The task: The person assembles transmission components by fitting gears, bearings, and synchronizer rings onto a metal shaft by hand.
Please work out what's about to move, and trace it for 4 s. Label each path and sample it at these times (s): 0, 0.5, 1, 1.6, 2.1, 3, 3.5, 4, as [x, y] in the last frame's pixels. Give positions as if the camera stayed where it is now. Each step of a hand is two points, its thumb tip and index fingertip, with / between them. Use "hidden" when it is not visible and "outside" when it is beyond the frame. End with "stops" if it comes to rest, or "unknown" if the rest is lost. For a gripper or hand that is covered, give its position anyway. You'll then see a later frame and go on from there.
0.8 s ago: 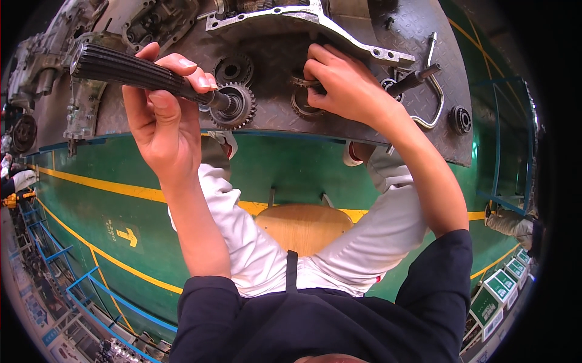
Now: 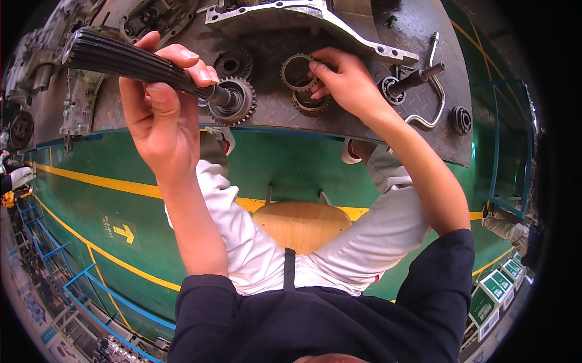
splined metal shaft with gear: [164, 72] [162, 78] [150, 80] [151, 77] [147, 78] [147, 75] [153, 74] [158, 74]
brass synchronizer ring: [299, 72] [285, 68] [285, 68] hidden hidden hidden hidden hidden
toothed synchronizer ring: [311, 100] [311, 100] [307, 90] [292, 66] [287, 66] [290, 68] stops
left hand: [143, 95]/[147, 35] [146, 105]/[143, 40] [150, 108]/[145, 37] [134, 112]/[134, 41] [143, 103]/[140, 39] [125, 115]/[134, 37] unknown
right hand: [308, 64]/[306, 59] [311, 78]/[314, 49] [311, 107]/[315, 71] [291, 79]/[298, 47] [297, 86]/[297, 43] [288, 80]/[285, 44] stops

